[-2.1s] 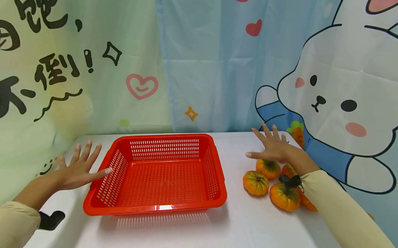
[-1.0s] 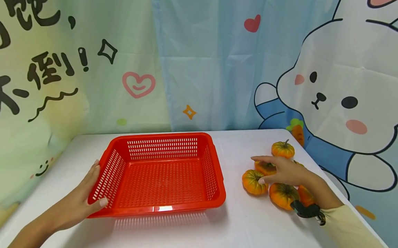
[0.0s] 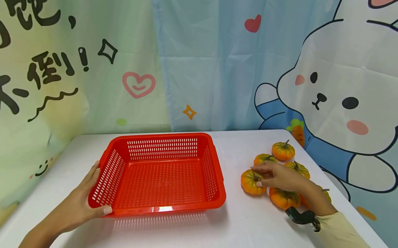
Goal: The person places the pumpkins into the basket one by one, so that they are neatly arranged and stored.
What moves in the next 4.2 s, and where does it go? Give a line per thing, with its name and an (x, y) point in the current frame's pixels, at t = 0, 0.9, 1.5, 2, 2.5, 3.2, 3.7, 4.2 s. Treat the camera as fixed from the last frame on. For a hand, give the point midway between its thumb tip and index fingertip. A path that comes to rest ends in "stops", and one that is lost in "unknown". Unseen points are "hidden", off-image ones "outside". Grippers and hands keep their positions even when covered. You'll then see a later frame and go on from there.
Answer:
small orange pumpkin: (254, 182) (248, 175) (239, 161) (227, 149) (214, 146) (186, 147) (162, 155) (140, 173)
right hand: (257, 174) (251, 167) (243, 154) (232, 144) (220, 141) (192, 141) (167, 149) (145, 166)

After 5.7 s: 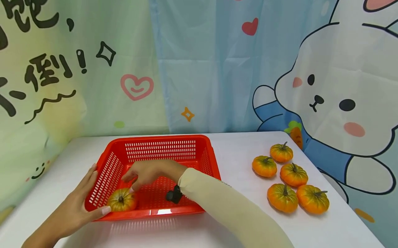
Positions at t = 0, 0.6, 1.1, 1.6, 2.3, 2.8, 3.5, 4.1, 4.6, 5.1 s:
right hand: (133, 186) (142, 173) (157, 165) (176, 170) (200, 177) (213, 180) (239, 182) (272, 179) (296, 182) (297, 183)

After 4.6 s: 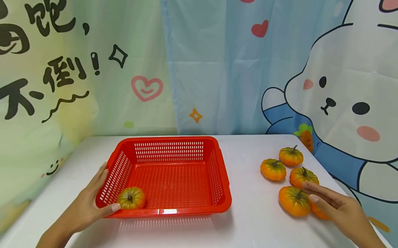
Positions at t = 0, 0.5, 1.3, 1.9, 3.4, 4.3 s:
small orange pumpkin: (294, 201) (291, 200) (284, 201) (276, 202) (246, 174) (218, 157)
right hand: (307, 186) (308, 188) (288, 190) (278, 190) (250, 164) (222, 148)

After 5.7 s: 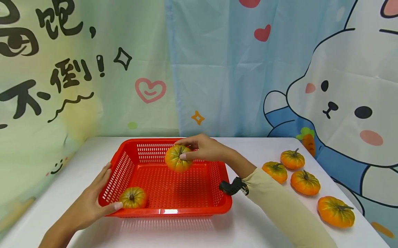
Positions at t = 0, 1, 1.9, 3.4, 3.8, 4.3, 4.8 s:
small orange pumpkin: (179, 158) (163, 183) (162, 198) stops
right hand: (184, 151) (166, 175) (164, 191) (162, 184) (169, 177) (186, 167) (205, 167)

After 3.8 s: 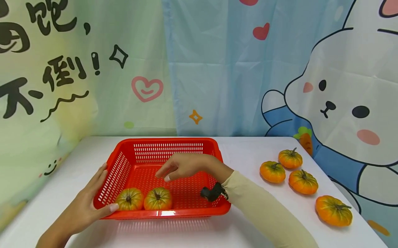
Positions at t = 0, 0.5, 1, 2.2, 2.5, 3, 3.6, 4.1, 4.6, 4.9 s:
right hand: (167, 177) (184, 167) (204, 167) (244, 166) (254, 162) (277, 153) (280, 153) (275, 158) (269, 164) (267, 166)

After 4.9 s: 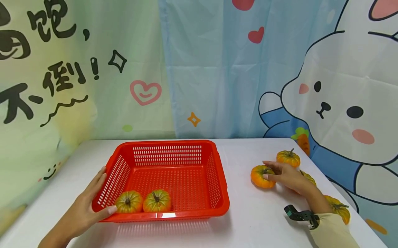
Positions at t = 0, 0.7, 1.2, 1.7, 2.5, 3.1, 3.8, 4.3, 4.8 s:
small orange pumpkin: (264, 177) (259, 176) (250, 174) (241, 167) (232, 162) (219, 164) (202, 169) (196, 172) (190, 176)
right hand: (265, 167) (263, 166) (254, 166) (245, 158) (237, 152) (224, 154) (206, 160) (200, 163) (194, 167)

